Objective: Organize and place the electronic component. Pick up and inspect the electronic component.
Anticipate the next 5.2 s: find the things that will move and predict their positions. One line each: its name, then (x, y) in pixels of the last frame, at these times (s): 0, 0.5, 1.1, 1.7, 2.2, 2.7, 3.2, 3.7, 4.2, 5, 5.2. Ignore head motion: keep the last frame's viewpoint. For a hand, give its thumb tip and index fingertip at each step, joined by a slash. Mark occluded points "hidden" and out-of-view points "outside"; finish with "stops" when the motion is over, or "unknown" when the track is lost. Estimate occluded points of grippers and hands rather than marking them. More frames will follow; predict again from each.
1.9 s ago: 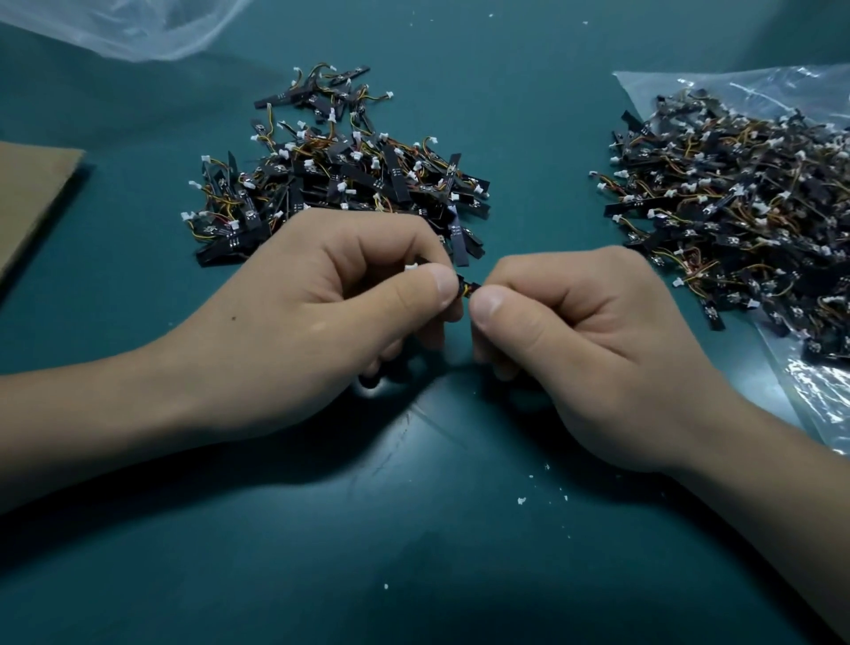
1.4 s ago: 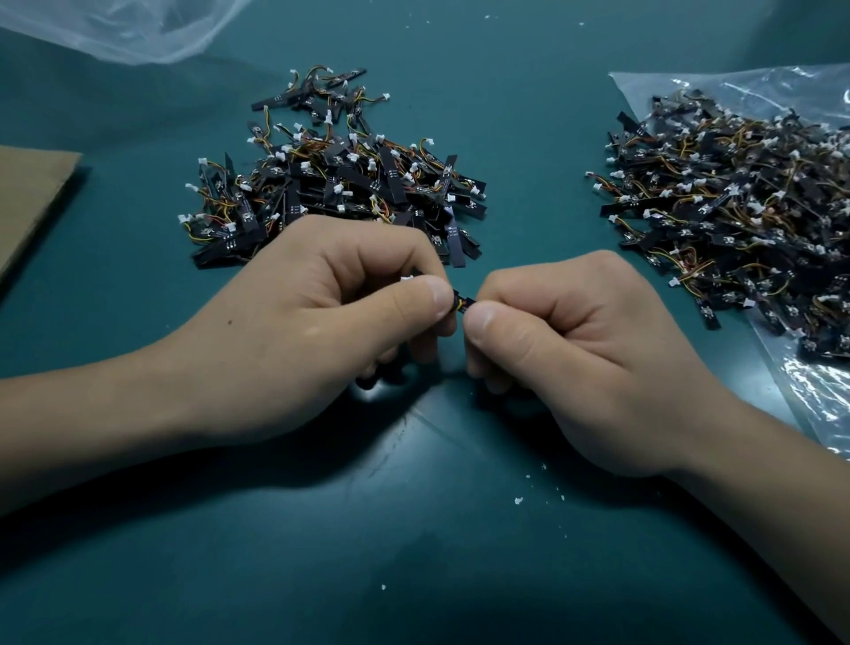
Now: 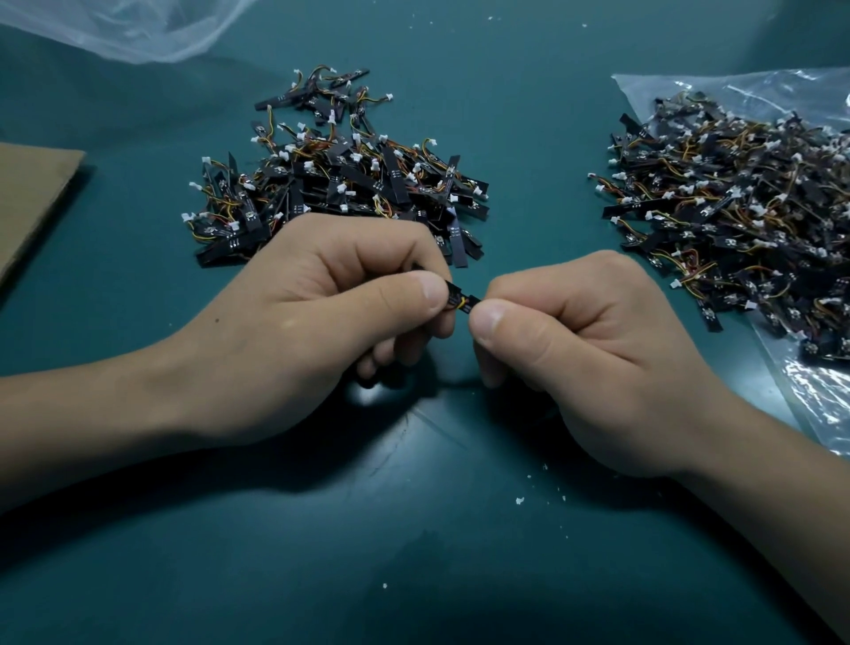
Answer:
black circuit strip with wires: (457, 243) (457, 243) (457, 243) (453, 235) (470, 209) (452, 251) (437, 272) (438, 274) (435, 276) (461, 281) (461, 279)
left hand: (443, 281)/(440, 313) (447, 290)/(447, 315) (478, 312)/(466, 350) (453, 330)/(469, 349) (459, 325)/(478, 344) (450, 301)/(480, 239) (454, 311)/(487, 273) (454, 309)/(488, 273) (452, 310)/(487, 278) (461, 286)/(461, 317) (462, 294)/(458, 317)
right hand: (478, 303)/(501, 378) (473, 318)/(502, 391) (514, 247)/(495, 210) (461, 295)/(441, 256) (499, 251)/(499, 220) (495, 256)/(503, 247) (470, 281)/(475, 277) (470, 285)/(473, 278) (470, 286)/(472, 282) (479, 277)/(477, 267) (487, 253)/(479, 302)

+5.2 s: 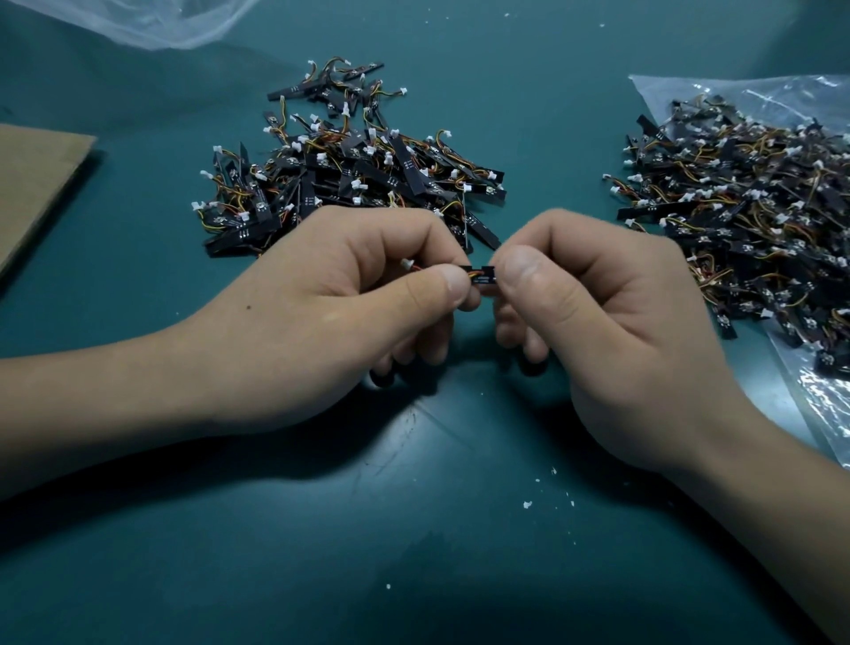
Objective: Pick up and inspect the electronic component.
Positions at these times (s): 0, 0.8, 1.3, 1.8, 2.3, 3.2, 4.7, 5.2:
black circuit strip with wires: (479, 275) (486, 266) (480, 292) (482, 294) (478, 302) (650, 111) hidden hidden
left hand: (476, 292)/(471, 315) (473, 264)/(467, 296) (467, 284)/(455, 318) (470, 289)/(456, 324) (467, 292)/(447, 329) (454, 272)/(429, 269) (460, 291)/(431, 305) (478, 320)/(452, 330)
right hand: (504, 250)/(493, 300) (521, 252)/(500, 330) (501, 279)/(501, 353) (511, 280)/(496, 355) (504, 291)/(493, 359) (618, 180)/(561, 213) (598, 180)/(583, 125) (469, 289)/(463, 224)

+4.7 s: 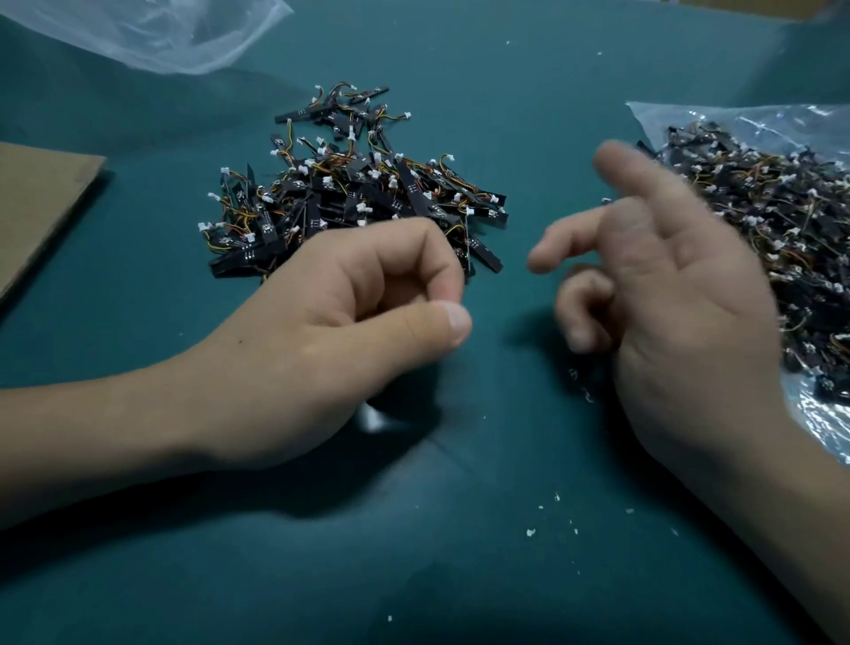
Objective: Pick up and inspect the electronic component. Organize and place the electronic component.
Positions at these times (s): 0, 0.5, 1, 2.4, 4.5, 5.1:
black circuit strip with wires: (483, 254) (473, 251) (498, 251) (474, 336) hidden hidden
left hand: (465, 320)/(436, 332) (482, 347)/(457, 358) (451, 305)/(466, 253) (461, 328)/(442, 374) (474, 285)/(406, 372) (500, 390)/(458, 434)
right hand: (600, 211)/(584, 156) (472, 313)/(465, 247) (534, 251)/(531, 235) (495, 329)/(492, 402) (446, 350)/(417, 320) (461, 350)/(429, 278)

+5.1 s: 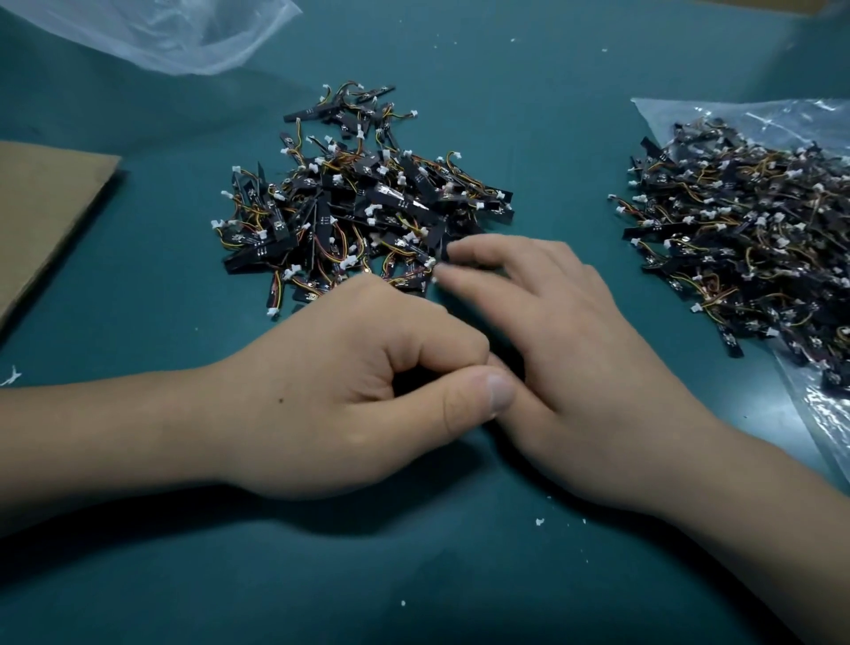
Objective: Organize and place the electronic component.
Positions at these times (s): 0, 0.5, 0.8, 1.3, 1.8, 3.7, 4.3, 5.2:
black circuit strip with wires: hidden hidden (526, 169) (469, 215) (458, 301) (491, 290) (464, 288) (449, 359)
heap of black wired circuit strips: (363, 205) (363, 205) (363, 205) (363, 205) (364, 200) (365, 171) stops
left hand: (511, 381)/(471, 422) (507, 320)/(455, 401) (489, 315)/(485, 326) (462, 242)/(484, 237) (427, 297)/(436, 298) (477, 271)/(481, 270) (479, 296)/(467, 294) (460, 287)/(474, 282)
right hand: (471, 344)/(438, 274) (486, 313)/(468, 304) (516, 278)/(505, 244) (505, 295)/(506, 280) (486, 305)/(469, 313) (515, 279)/(503, 317) (515, 274)/(498, 301) (482, 325)/(487, 366)

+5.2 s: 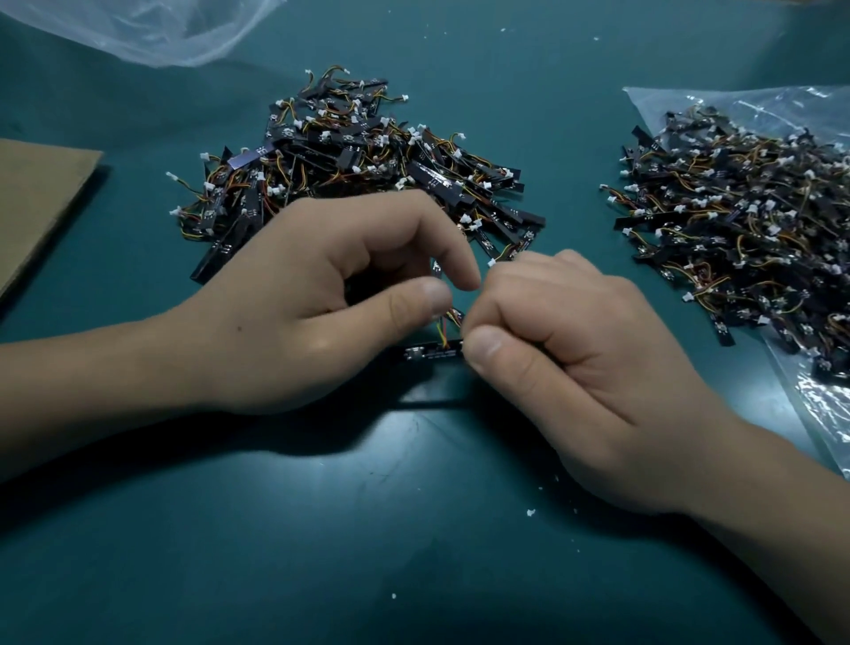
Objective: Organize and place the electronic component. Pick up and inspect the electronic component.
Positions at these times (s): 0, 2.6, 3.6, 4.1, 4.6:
black circuit strip with wires: (438, 351) (473, 287) (637, 136) hidden hidden
black circuit strip with wires: (449, 314) (449, 314) (449, 314) (457, 282) (452, 258)
black circuit strip with wires: hidden hidden (524, 293) (524, 289) (478, 288)
left hand: (449, 278)/(462, 273) (465, 271)/(455, 296) (433, 237)/(447, 244) (449, 317)/(454, 303) (453, 297)/(482, 225)
right hand: (471, 315)/(477, 357) (487, 294)/(491, 325) (582, 220)/(537, 250) (542, 310)/(558, 289) (498, 294)/(494, 297)

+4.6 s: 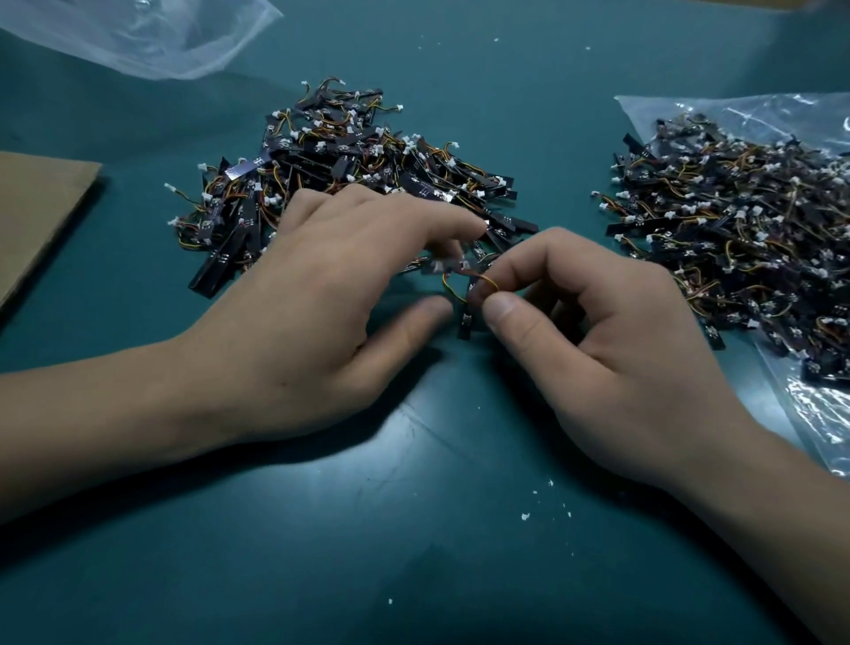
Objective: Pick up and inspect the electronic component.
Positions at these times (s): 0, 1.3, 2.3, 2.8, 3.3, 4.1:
black circuit strip with wires: (445, 266) (448, 261) (463, 304) (469, 303) (460, 317) (464, 329)
left hand: (447, 304)/(474, 233) (425, 265)/(420, 297) (449, 297)/(436, 312) (456, 297)/(437, 316) (445, 307)/(423, 330) (449, 310)/(424, 339)
right hand: (491, 301)/(487, 303) (470, 310)/(469, 326) (480, 311)/(487, 349) (484, 308)/(488, 348) (482, 315)/(481, 353) (484, 325)/(499, 373)

